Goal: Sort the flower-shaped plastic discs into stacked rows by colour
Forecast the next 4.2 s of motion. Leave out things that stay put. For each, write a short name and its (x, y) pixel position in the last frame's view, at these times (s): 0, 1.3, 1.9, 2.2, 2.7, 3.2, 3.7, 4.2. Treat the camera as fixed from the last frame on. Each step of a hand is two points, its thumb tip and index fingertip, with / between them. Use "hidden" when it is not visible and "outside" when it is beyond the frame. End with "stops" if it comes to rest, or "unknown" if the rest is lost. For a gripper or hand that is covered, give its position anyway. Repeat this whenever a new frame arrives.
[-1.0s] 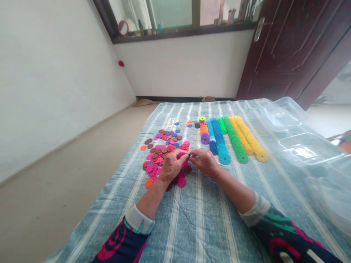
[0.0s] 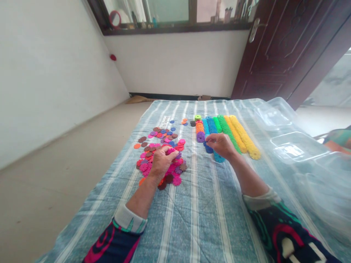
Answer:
dark blue flower disc: hidden hidden hidden hidden hidden (170, 148) (167, 149) (184, 152)
right hand: (207, 143)/(204, 143) (203, 147)/(202, 150) (190, 159)/(192, 165) (190, 159)/(192, 164) (189, 159)/(191, 163) (189, 158)/(191, 163) (189, 158)/(191, 163) (183, 156)/(182, 152)

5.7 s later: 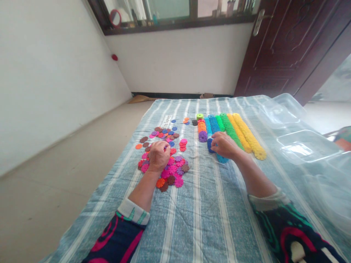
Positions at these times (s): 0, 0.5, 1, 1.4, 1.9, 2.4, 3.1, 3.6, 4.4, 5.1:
dark blue flower disc: (172, 144) (172, 144) (172, 144) (173, 146) (178, 148) (177, 149) (195, 150) (212, 151) hidden hidden
left hand: (168, 146)/(170, 148) (169, 146)/(171, 148) (171, 148)/(173, 145) (173, 148)/(175, 147) (175, 148)/(176, 152) (178, 150)/(180, 149) (189, 153)/(188, 155) (181, 150)/(181, 153) (169, 147)/(171, 148) (183, 161)/(182, 162)
right hand: (213, 148)/(213, 150) (213, 151)/(212, 148) (210, 153)/(207, 151) (210, 152)/(209, 151) (210, 146)/(208, 146) (206, 146)/(204, 145) (200, 150)/(198, 151) (215, 150)/(215, 152) (206, 152)/(206, 153) (195, 158)/(197, 162)

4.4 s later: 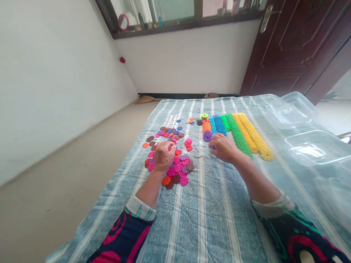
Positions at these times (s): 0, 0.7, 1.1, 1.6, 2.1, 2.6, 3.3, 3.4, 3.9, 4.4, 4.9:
left hand: (175, 145)/(176, 146) (188, 160)/(187, 160) (174, 154)/(174, 156) (164, 151)/(167, 149) (181, 150)/(179, 144) (184, 145)/(181, 142) (171, 140)/(172, 139) (171, 140)/(171, 138) (169, 142)/(170, 142) (164, 136)/(167, 140) (182, 129)/(184, 131)
right hand: (211, 151)/(211, 152) (200, 156)/(202, 161) (199, 157)/(201, 161) (198, 156)/(200, 160) (197, 155)/(199, 160) stops

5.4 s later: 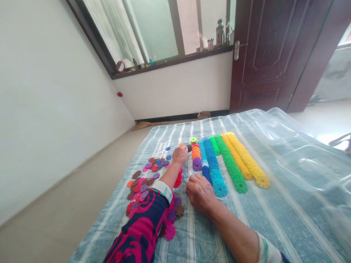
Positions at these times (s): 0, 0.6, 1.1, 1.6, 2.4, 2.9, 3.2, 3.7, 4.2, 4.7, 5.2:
dark blue flower disc: hidden hidden hidden hidden hidden hidden (183, 182) (187, 188) (202, 174) (206, 183) (207, 184)
left hand: (186, 149)/(188, 151) (187, 149)/(188, 151) (189, 152)/(189, 150) (175, 156)/(176, 157) (161, 168)/(166, 166) (167, 169)/(171, 173) (181, 179)/(185, 181) (187, 183)/(190, 186) (184, 182)/(185, 185) stops
right hand: (187, 188)/(189, 193) (187, 188)/(189, 193) (188, 188)/(190, 193) (188, 189)/(190, 194) (189, 188)/(190, 193) (189, 189)/(191, 194) (189, 188)/(187, 184) (191, 182)/(192, 186) (206, 168)/(206, 173) (211, 178)/(210, 183) (211, 178)/(211, 182)

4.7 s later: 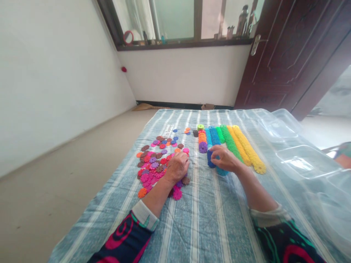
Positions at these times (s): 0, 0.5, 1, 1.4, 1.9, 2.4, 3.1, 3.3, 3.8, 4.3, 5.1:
left hand: (188, 162)/(189, 164) (188, 162)/(188, 164) (188, 161)/(189, 164) (188, 161)/(189, 164) (188, 161)/(189, 163) (188, 160)/(189, 162) (188, 164)/(190, 164) (188, 164)/(190, 164) (188, 165)/(189, 165) (173, 144)/(174, 146) (172, 143)/(173, 141)
right hand: (213, 160)/(212, 163) (212, 159)/(212, 162) (209, 166)/(206, 163) (211, 165)/(208, 165) (208, 156)/(207, 158) (202, 160)/(203, 167) (198, 178)/(200, 185) (199, 178)/(200, 186) (198, 177)/(199, 185) stops

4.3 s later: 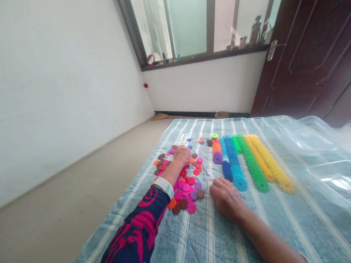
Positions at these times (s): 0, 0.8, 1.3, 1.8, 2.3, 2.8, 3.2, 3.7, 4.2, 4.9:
dark blue flower disc: hidden hidden (208, 160) (224, 169) (230, 176) (229, 176) (229, 176) (229, 176) (229, 176) hidden
dark blue flower disc: (190, 148) (190, 148) (190, 148) (190, 148) (190, 148) (190, 148) (190, 148) (192, 147) (194, 147) (229, 176)
left hand: (188, 152)/(188, 154) (187, 151)/(188, 149) (206, 159)/(207, 158) (226, 173)/(226, 174) (228, 174)/(229, 174) (228, 178)/(227, 176) (199, 155)/(201, 157) (189, 149)/(189, 148) (191, 148)/(192, 149) (225, 176)/(226, 178)
right hand: (213, 189)/(214, 197) (212, 188)/(213, 195) (211, 187)/(211, 193) (228, 170)/(225, 176) (240, 163)/(236, 164) (237, 165)/(234, 166) (236, 165)/(233, 167) (239, 163)/(235, 165) stops

